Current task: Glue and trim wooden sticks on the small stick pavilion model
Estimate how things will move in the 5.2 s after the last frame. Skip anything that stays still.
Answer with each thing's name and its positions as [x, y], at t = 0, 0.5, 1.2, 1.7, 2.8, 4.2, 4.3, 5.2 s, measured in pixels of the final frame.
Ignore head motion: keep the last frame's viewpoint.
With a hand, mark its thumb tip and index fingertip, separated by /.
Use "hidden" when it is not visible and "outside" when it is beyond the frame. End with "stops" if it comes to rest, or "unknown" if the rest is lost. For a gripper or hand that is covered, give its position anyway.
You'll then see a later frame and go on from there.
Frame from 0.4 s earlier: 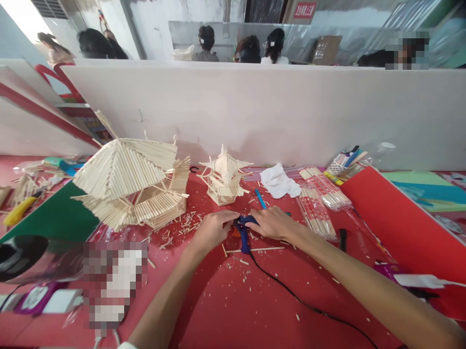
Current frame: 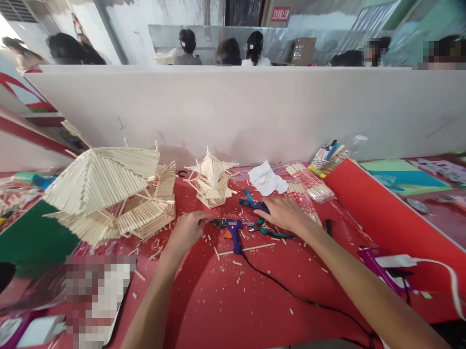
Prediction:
blue hot glue gun: [233, 230] [233, 230] [233, 230] [233, 226] [257, 209] stops
large dark blue cutters: [256, 206] [272, 196] [279, 198] stops
left hand: [202, 221]/[213, 217] [193, 224]/[203, 221] [198, 216]/[203, 212] [197, 214]/[200, 211] [214, 224]/[225, 219] [220, 222]/[225, 221] stops
right hand: [256, 210]/[264, 203] [272, 199]/[281, 192] [242, 214]/[246, 214] [232, 236]/[239, 238] [253, 216]/[253, 216] [252, 212]/[256, 218] [252, 212]/[256, 218] [253, 215]/[253, 214]

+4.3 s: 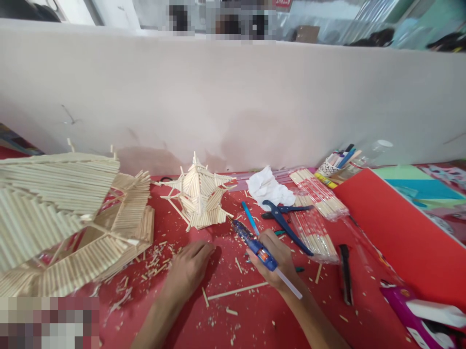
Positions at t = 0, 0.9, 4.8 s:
blue hot glue gun: [256, 248] [258, 249] [255, 224]
right hand: [252, 246]/[257, 254] [253, 249]/[252, 249] [261, 233]/[262, 230]

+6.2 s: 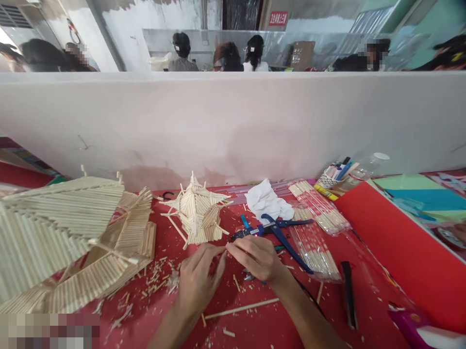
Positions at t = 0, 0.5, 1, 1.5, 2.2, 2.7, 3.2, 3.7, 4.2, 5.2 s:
short wooden stick piece: [224, 249] [225, 247] [223, 241] [222, 237] [223, 234] stops
left hand: [222, 253]/[226, 252] [220, 253]/[224, 252] [217, 252]/[223, 248] [217, 244]/[218, 238] [217, 242]/[219, 239] [218, 242]/[219, 237] [215, 242]/[219, 238] [216, 244]/[219, 240] [225, 273]/[233, 274] [230, 278]/[237, 280]
right hand: [236, 252]/[225, 250] [225, 245]/[224, 252] [223, 238]/[225, 247] [221, 234]/[225, 245] [224, 234]/[224, 244] [224, 234]/[224, 243] [222, 232]/[228, 246] [222, 237]/[225, 246] [218, 239]/[223, 245] [219, 241]/[226, 229]

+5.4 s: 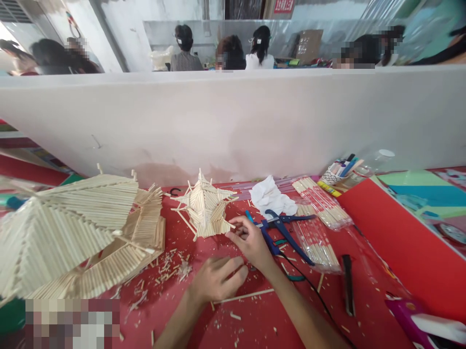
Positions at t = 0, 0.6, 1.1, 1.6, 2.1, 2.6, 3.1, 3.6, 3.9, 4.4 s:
left hand: [237, 270]/[245, 271] [194, 267]/[204, 263] [192, 266]/[200, 261] [194, 270]/[203, 264] [198, 271]/[207, 264] [199, 271]/[209, 266] [202, 269]/[210, 266] stops
right hand: [226, 233]/[230, 225] [223, 237]/[226, 228] [221, 239]/[223, 227] [221, 239]/[223, 229] [224, 239]/[222, 227] [223, 238]/[223, 228] [222, 238]/[223, 227] [233, 238]/[229, 227] [239, 236]/[235, 226] [245, 236]/[242, 233]

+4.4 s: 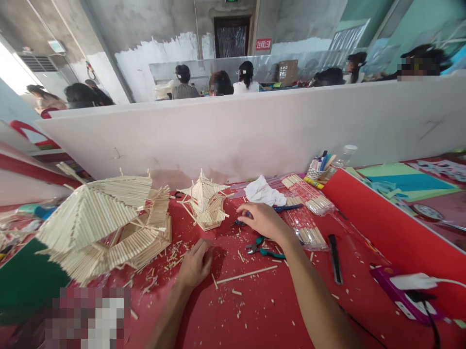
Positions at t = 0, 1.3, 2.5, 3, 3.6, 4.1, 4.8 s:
green-handled snips: [264, 250] [264, 250] [264, 250] [262, 247] [227, 245] [239, 245] [247, 221]
left hand: [208, 251]/[214, 249] [200, 247]/[206, 246] [197, 246]/[203, 242] [199, 248]/[206, 244] [223, 244]/[222, 244] [235, 247]/[233, 248] [226, 227]/[227, 227]
right hand: [239, 218]/[237, 216] [255, 217]/[250, 213] [261, 231]/[258, 223] [264, 255]/[263, 239] [226, 252]/[228, 240] [245, 249]/[232, 249] [248, 223]/[255, 236]

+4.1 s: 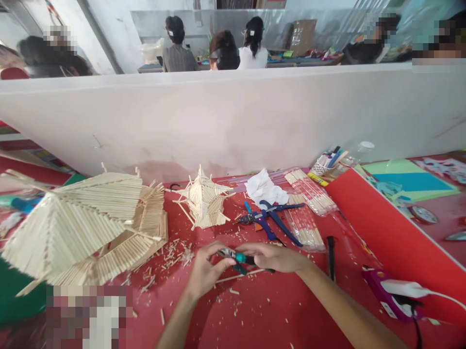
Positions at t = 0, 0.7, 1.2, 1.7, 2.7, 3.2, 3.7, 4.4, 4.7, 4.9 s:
green-handled snips: [242, 259] [250, 230] [244, 228] [243, 226] [242, 223] [242, 225] stops
left hand: [237, 259]/[234, 257] [226, 234]/[227, 230] [223, 224]/[224, 230] stops
right hand: [249, 266]/[232, 256] [251, 232]/[257, 243] [248, 230]/[250, 237] [246, 228]/[249, 236] [244, 222]/[243, 228] [242, 226]/[246, 230] [242, 227]/[246, 231] [244, 228]/[242, 230] [245, 231]/[243, 232] [247, 231]/[245, 231]

